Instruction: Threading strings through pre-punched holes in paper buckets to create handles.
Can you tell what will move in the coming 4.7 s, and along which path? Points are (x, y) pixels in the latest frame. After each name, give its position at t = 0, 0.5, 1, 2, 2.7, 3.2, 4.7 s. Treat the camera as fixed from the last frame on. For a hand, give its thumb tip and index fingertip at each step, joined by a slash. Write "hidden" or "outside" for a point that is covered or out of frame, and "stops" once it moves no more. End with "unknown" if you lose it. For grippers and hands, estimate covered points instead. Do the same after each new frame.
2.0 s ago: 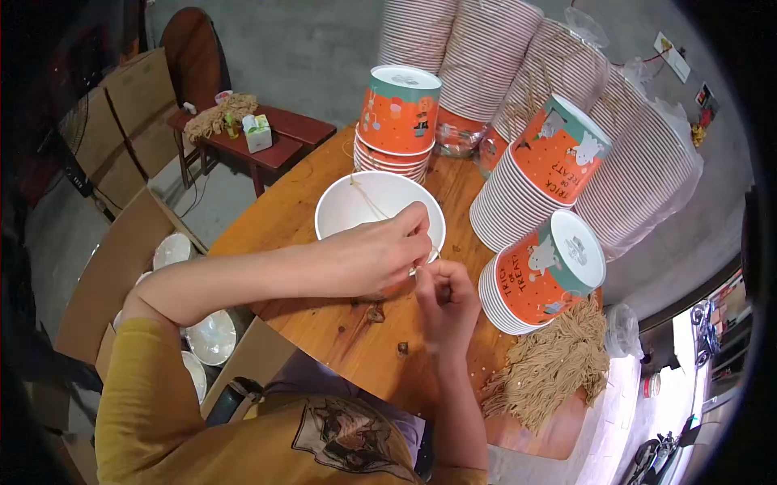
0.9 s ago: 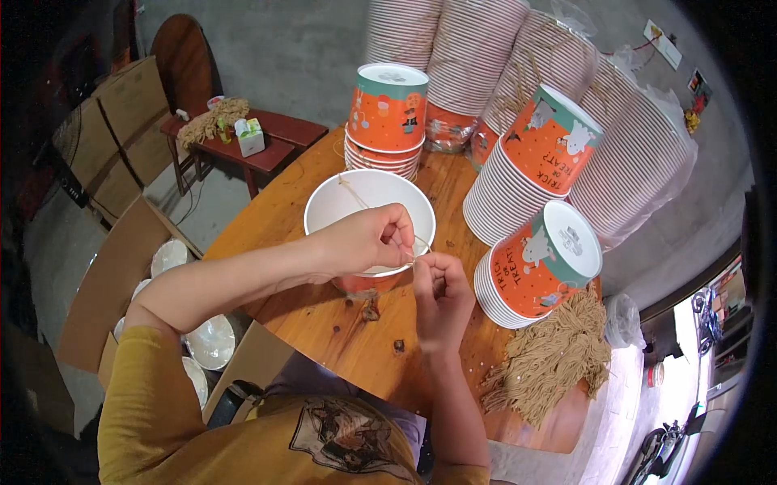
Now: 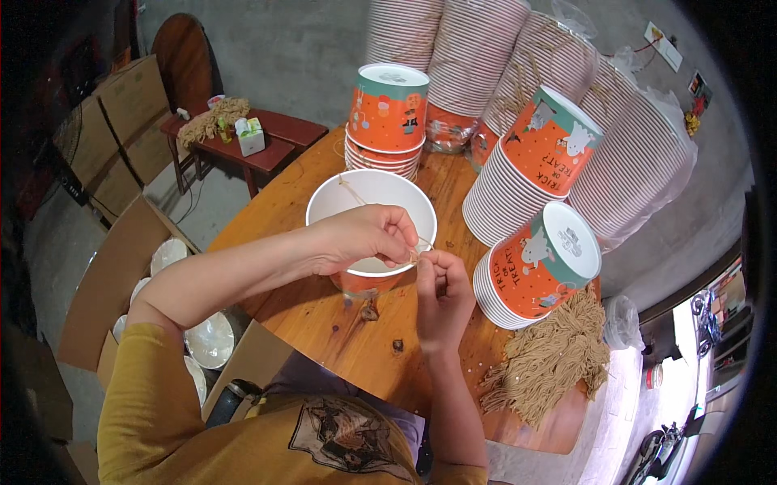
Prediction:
orange paper bucket: (370, 216) (370, 217) (369, 217) (369, 215) (365, 216) (370, 220) (386, 242)
piece of twine: (418, 239) (419, 239) (419, 239) (401, 229) (400, 229) (408, 231) (421, 218)
left hand: (406, 259)/(410, 244) (410, 260)/(414, 245) (407, 261)/(415, 250) (393, 261)/(391, 263) (380, 256)/(381, 248) (382, 261)/(381, 253) (362, 260)/(350, 255)
right hand: (421, 264)/(425, 260) (417, 267)/(428, 257) (419, 264)/(423, 258) (420, 267)/(425, 262) (408, 279)/(420, 267) (398, 279)/(411, 271) (376, 245)/(382, 249)

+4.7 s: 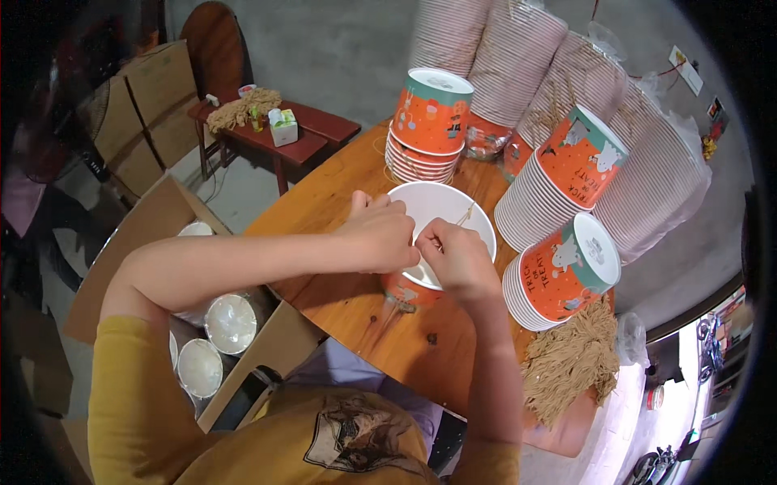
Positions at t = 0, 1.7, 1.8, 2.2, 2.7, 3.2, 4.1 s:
orange paper bucket: (435, 236) (424, 102) (426, 104) (435, 108) stops
orange paper bucket: (568, 268) (568, 268) (568, 268) (568, 268) (568, 266) (577, 256) (593, 222)
left hand: (407, 253)/(393, 248) (315, 175)/(321, 171) (323, 183)/(328, 179) (460, 275)/(468, 248) (526, 307)/(516, 251) (531, 296)/(519, 248) (532, 322)/(551, 270)
right hand: (422, 240)/(426, 244) (461, 140)/(456, 144) (455, 144)/(450, 149) (549, 226)/(569, 215) (589, 251)/(597, 247) (597, 244)/(606, 242) (652, 299)/(647, 291)

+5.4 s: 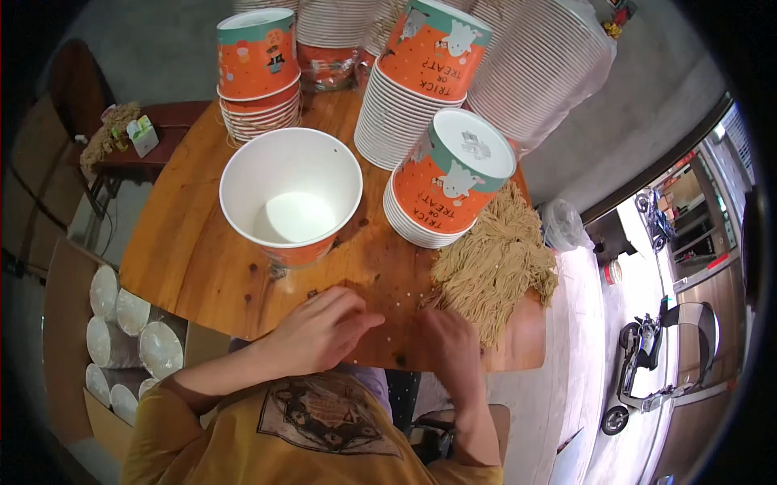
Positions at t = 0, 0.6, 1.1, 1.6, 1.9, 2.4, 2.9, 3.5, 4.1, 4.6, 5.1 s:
piece of twine: hidden hidden hidden (420, 273) (418, 271) (391, 287) (394, 292) (410, 289) (59, 269) (128, 266) (343, 255)
left hand: (355, 334)/(378, 315) (379, 329)/(393, 323) (354, 288)/(362, 291) (401, 326)/(395, 311) (388, 307)/(387, 298) (382, 280)/(381, 289) (385, 284)/(388, 270) (379, 294)/(373, 291) unknown
right hand: (421, 328)/(426, 323) (410, 318)/(414, 310) (449, 246)/(447, 243) (432, 258)/(435, 252) (431, 290)/(434, 277) (393, 298)/(397, 285) (404, 279)/(401, 277) (471, 258)/(463, 258) (512, 234)/(511, 239) (388, 284)/(364, 257) (349, 263)/(343, 274)

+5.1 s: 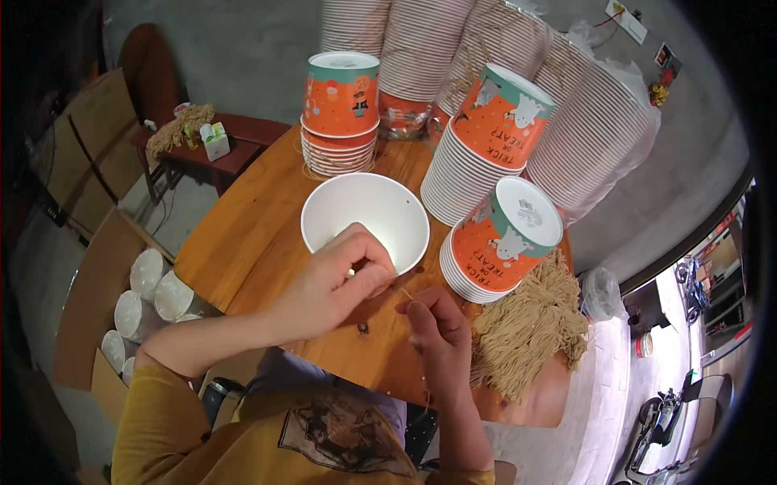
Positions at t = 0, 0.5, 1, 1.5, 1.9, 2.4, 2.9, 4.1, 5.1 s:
orange paper bucket: (365, 226) (367, 224) (357, 237) (356, 230) (356, 229) (339, 228) (333, 226) (344, 225) (352, 227)
piece of twine: (408, 295) (415, 297) (393, 289) (387, 300) (416, 290) (377, 245) (373, 249) (381, 248) (402, 264)
left hand: (386, 276)/(388, 275) (403, 295)/(401, 280) (311, 284)/(325, 267) (358, 311)/(371, 298) (400, 286)/(396, 256) (334, 251)/(365, 222) (333, 263)/(363, 230) (369, 228)/(361, 230) (397, 253)/(394, 260)
right hand: (412, 302)/(405, 311) (423, 299)/(414, 303) (400, 294)/(396, 292) (389, 308)/(383, 313) (418, 296)/(417, 300) (384, 252)/(383, 255) (379, 249)/(375, 255) (406, 253)/(410, 247) (407, 261)/(414, 259)

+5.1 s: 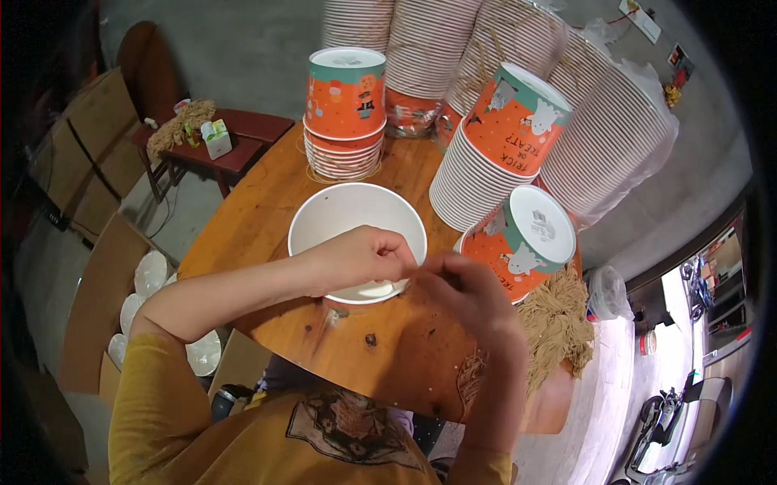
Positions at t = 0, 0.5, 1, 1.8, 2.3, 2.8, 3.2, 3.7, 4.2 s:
piece of twine: (410, 280) (425, 273) (417, 276) (417, 277) (416, 277) (407, 277) (403, 280) (402, 281) (416, 278)
left hand: (406, 269)/(402, 275) (413, 275)/(409, 288) (411, 273)/(409, 280) (395, 276)/(414, 260) (390, 282)/(417, 261) (388, 281)/(407, 268) (393, 280)/(393, 273) (395, 277)/(395, 269) (402, 279)/(417, 247)
right hand: (416, 278)/(423, 275) (435, 266)/(437, 262) (420, 283)/(426, 278) (419, 283)/(422, 275) (409, 287)/(417, 280) (406, 282)/(414, 284) (400, 290)/(412, 284) (402, 288)/(413, 286) (420, 285)/(431, 278)

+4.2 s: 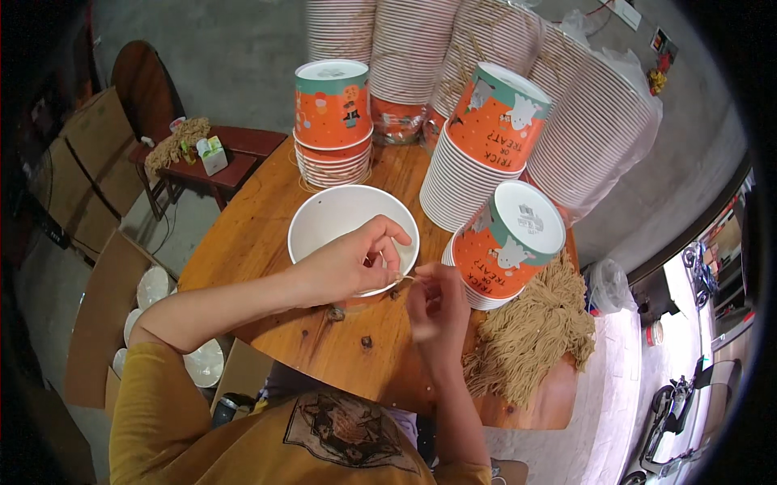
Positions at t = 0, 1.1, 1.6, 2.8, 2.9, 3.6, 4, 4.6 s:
orange paper bucket: (353, 242) (359, 243) (360, 243) (364, 243) (365, 244) (382, 245) (376, 255) (378, 255)
piece of twine: (406, 278) (405, 278) (406, 279) (405, 287) (404, 291) (382, 268) (355, 254) (348, 258)
left hand: (392, 279)/(405, 248) (398, 278)/(401, 250) (398, 281)/(407, 254) (393, 277)/(388, 274) (391, 277)/(387, 273) (325, 278)/(338, 274) (337, 274)/(334, 263) (338, 274)/(330, 268)
right hand: (411, 284)/(421, 277) (410, 285)/(416, 280) (413, 280)/(414, 281) (414, 298)/(418, 293) (408, 304)/(416, 297) (404, 259)/(409, 257) (372, 248)/(380, 249) (364, 264)/(368, 258)

